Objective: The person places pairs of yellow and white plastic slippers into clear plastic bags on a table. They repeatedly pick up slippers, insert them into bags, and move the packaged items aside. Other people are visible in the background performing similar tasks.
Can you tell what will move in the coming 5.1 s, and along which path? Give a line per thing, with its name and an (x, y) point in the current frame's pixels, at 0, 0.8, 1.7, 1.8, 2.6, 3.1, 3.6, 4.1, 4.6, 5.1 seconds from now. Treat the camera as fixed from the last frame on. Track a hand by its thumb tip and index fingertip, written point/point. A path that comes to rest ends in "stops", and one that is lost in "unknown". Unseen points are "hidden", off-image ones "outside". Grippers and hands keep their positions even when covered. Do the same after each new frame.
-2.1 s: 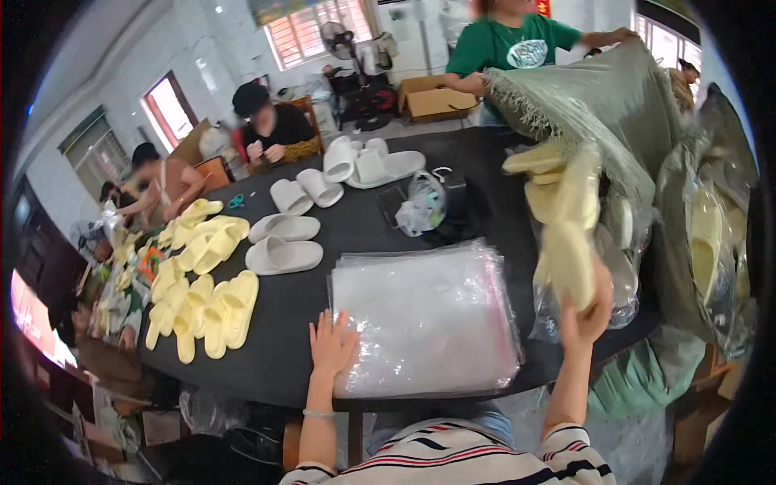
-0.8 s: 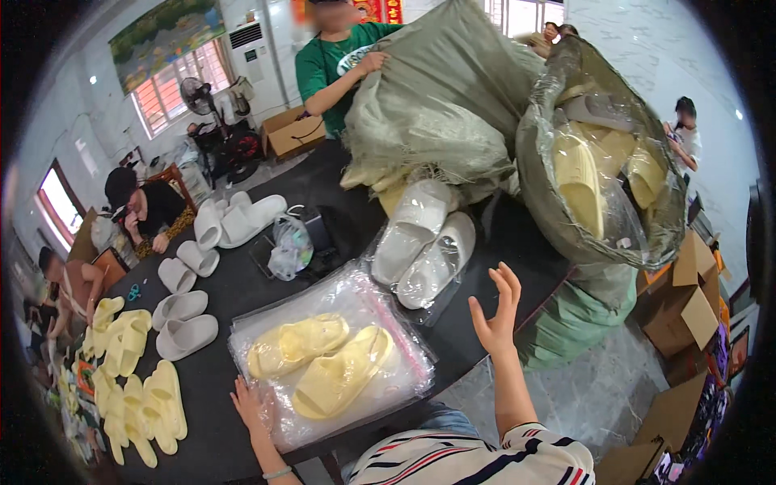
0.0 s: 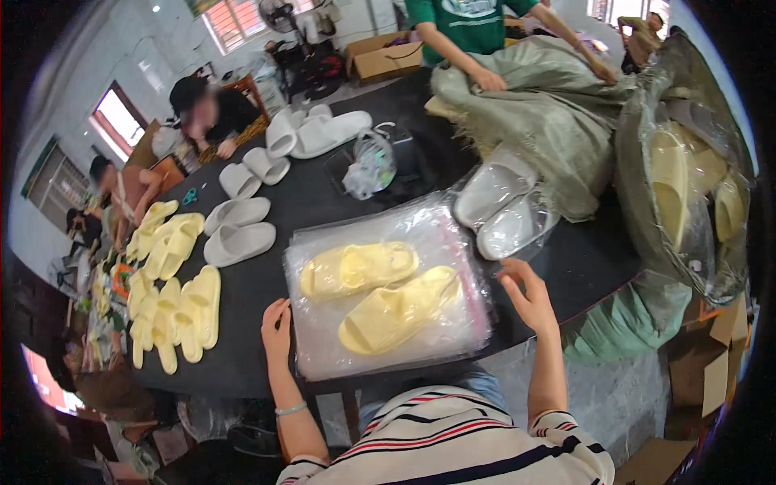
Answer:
pair of yellow slippers: (380, 291) (378, 291) (381, 292) (383, 289) (379, 288) (370, 289) (409, 279) (396, 281) (499, 224) (392, 261)
left hand: (285, 310)/(286, 302) (303, 310)/(291, 293) (302, 302)/(287, 286) (300, 291)/(288, 279) (291, 257)/(282, 252) (326, 287)/(314, 271) (327, 286)/(313, 269) (341, 287)/(319, 269) (362, 295)/(321, 270) (349, 295)/(325, 274)
right hand: (503, 284)/(504, 264) (493, 314)/(491, 296) (482, 283)/(474, 265) (476, 266)/(475, 237) (441, 213)/(455, 191) (399, 296)/(385, 273) (420, 283)/(402, 274) (403, 283)/(389, 269) (486, 246)/(477, 226) (427, 273)/(422, 245)

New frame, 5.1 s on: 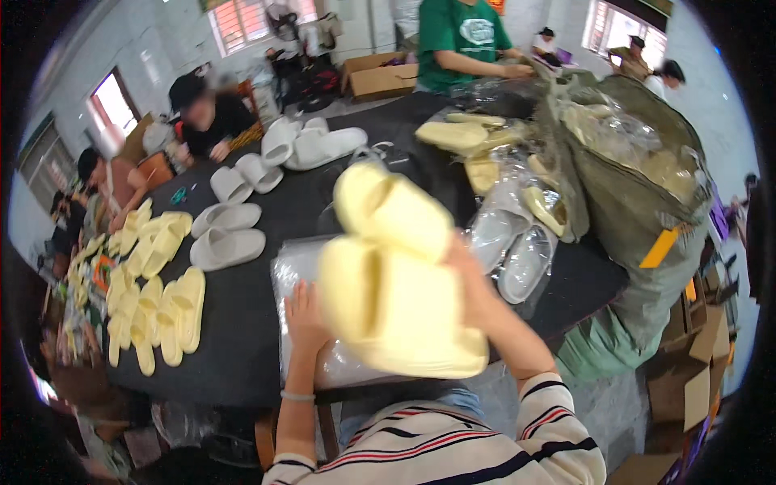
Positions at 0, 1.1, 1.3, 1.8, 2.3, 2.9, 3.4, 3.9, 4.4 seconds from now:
pair of yellow slippers: (398, 273) (521, 319) (466, 331) (231, 327) (207, 330) (166, 326) (158, 325) (171, 322) (171, 322)
pair of grey-white slippers: (512, 245) (512, 245) (512, 245) (512, 245) (512, 245) (512, 245) (512, 245) (512, 245) (568, 252)
left hand: (336, 308)/(313, 286) (385, 299)/(385, 292) (349, 301)/(345, 300) (206, 317)/(207, 301) (262, 344)/(247, 330) (215, 342)/(218, 328) (198, 327)/(194, 316) (318, 316)/(309, 292) (321, 313)/(311, 290)
right hand: (423, 288)/(420, 261) (433, 272)/(425, 271) (422, 288)/(421, 274) (423, 299)/(423, 275) (428, 297)/(428, 277) (440, 295)/(438, 276) (433, 296)/(430, 277) (498, 280)/(522, 253) (502, 248)/(508, 237)

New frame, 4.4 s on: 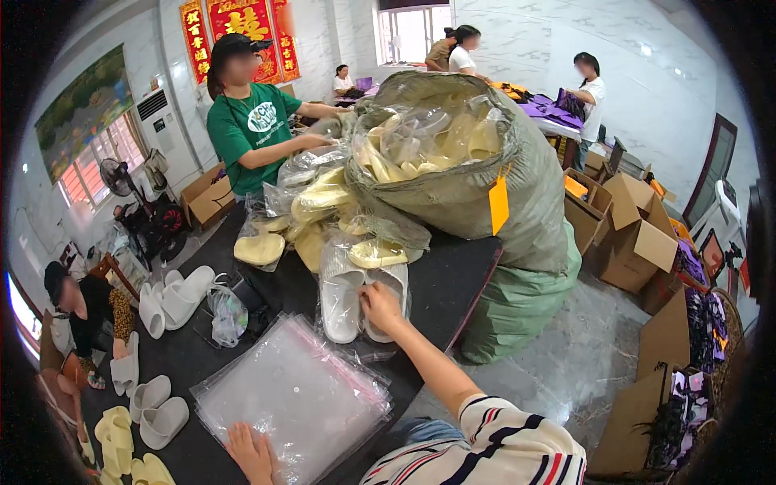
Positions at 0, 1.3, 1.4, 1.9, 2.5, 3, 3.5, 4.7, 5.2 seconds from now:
pair of grey-white slippers: (363, 295) (291, 405) (292, 412) (281, 409) (285, 408) (283, 409) (283, 409) (249, 396) (282, 412)
clear plastic bag: (363, 301) (299, 402) (299, 408) (287, 405) (291, 405) (288, 406) (292, 407) (313, 453) (294, 404)
left hand: (262, 439)/(242, 425) (262, 442)/(249, 427) (261, 444)/(250, 429) (263, 446)/(249, 431) (245, 434)/(234, 426) (236, 435)/(223, 423) (252, 435)/(235, 426) (248, 438)/(226, 430) (237, 447)/(233, 442)
right hand: (360, 302)/(360, 290) (314, 400)/(301, 395) (289, 392)/(278, 388) (257, 371)/(248, 365) (339, 399)/(302, 385) (318, 402)/(288, 394) (288, 418)/(276, 407) (261, 376)/(254, 368) (277, 413)/(273, 401)

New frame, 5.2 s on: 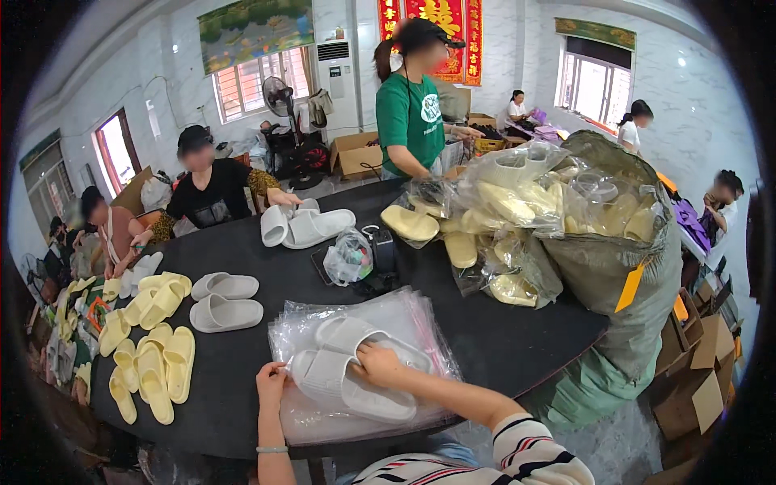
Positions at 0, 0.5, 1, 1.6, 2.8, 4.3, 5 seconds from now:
pair of grey-white slippers: (358, 367) (362, 370) (365, 367) (352, 379) (297, 381) (146, 355) (126, 349)
left hand: (283, 371)/(283, 365) (339, 392)/(337, 372) (354, 368)/(353, 363) (324, 387)/(327, 383) (283, 384)/(285, 379) (198, 374)/(184, 352) (171, 379)/(154, 355)
right hand: (350, 366)/(353, 354) (377, 345)/(367, 340) (395, 333)/(390, 330) (395, 337)/(390, 333) (400, 338)/(396, 335) (408, 338)/(405, 336) (417, 339)/(414, 338)

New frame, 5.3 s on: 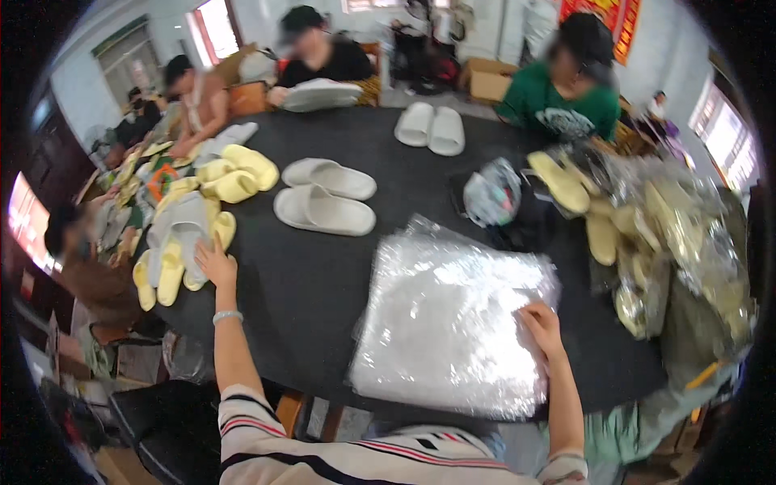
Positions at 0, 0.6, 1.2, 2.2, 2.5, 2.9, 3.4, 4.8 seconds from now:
pair of yellow slippers: (603, 234) (603, 234) (603, 234) (603, 234) (603, 234) (618, 243) (621, 351) (487, 328)
clear plastic bag: (604, 247) (604, 247) (604, 247) (604, 247) (604, 247) (621, 249) (640, 343) (494, 324)
left hand: (226, 260)/(213, 235) (426, 337)/(422, 305) (422, 342)/(421, 306) (429, 350)/(420, 308) (432, 347)/(424, 306) (428, 345)/(422, 306) (429, 344)/(421, 304) (429, 282)/(431, 286)
right hand: (523, 314)/(522, 310) (483, 388)/(485, 358) (521, 395)/(519, 385) (572, 310)/(573, 293) (597, 272)/(590, 266) (644, 261)/(637, 247) (689, 333)/(675, 278) (593, 342)/(584, 348)

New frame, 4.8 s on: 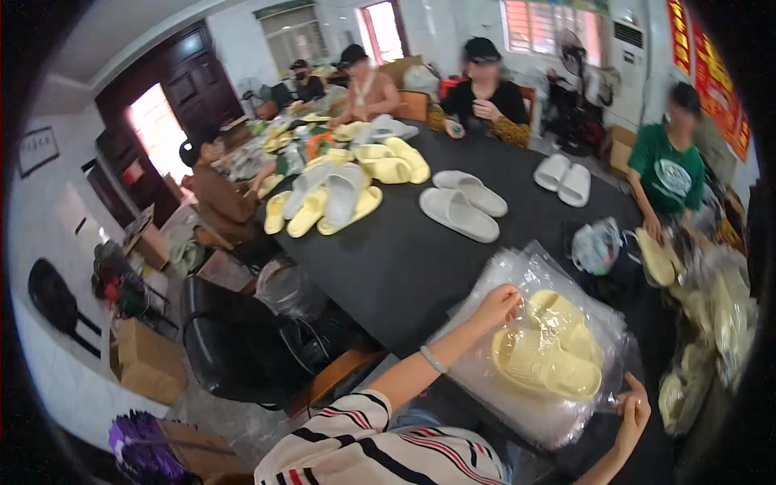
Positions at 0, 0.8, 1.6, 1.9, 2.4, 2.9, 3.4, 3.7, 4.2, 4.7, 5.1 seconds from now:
pair of yellow slippers: (548, 348) (528, 341) (583, 388) (620, 404) (636, 396) (624, 358) (556, 357) (588, 361) (540, 348) (538, 348) (455, 293)
clear plastic bag: (555, 348) (535, 345) (527, 343) (531, 350) hidden hidden hidden hidden hidden hidden hidden
left hand: (518, 297)/(518, 301) (504, 322)/(510, 305) (500, 339)/(500, 306) (488, 317)/(487, 283) (455, 322)/(452, 303) (484, 313)/(490, 294) (509, 310)/(506, 279) (511, 310)/(507, 280) (492, 296)/(495, 281) (557, 363)/(545, 339) (437, 300)/(435, 297)
right hand: (629, 396)/(619, 402) (542, 368)/(546, 344) (587, 390)/(592, 386) (626, 410)/(630, 399) (638, 400)/(634, 390) (632, 369)/(632, 356) (560, 355)/(567, 360) (593, 356)/(597, 364) (566, 356)/(568, 357) (587, 363)/(583, 357) (584, 366)/(582, 360)

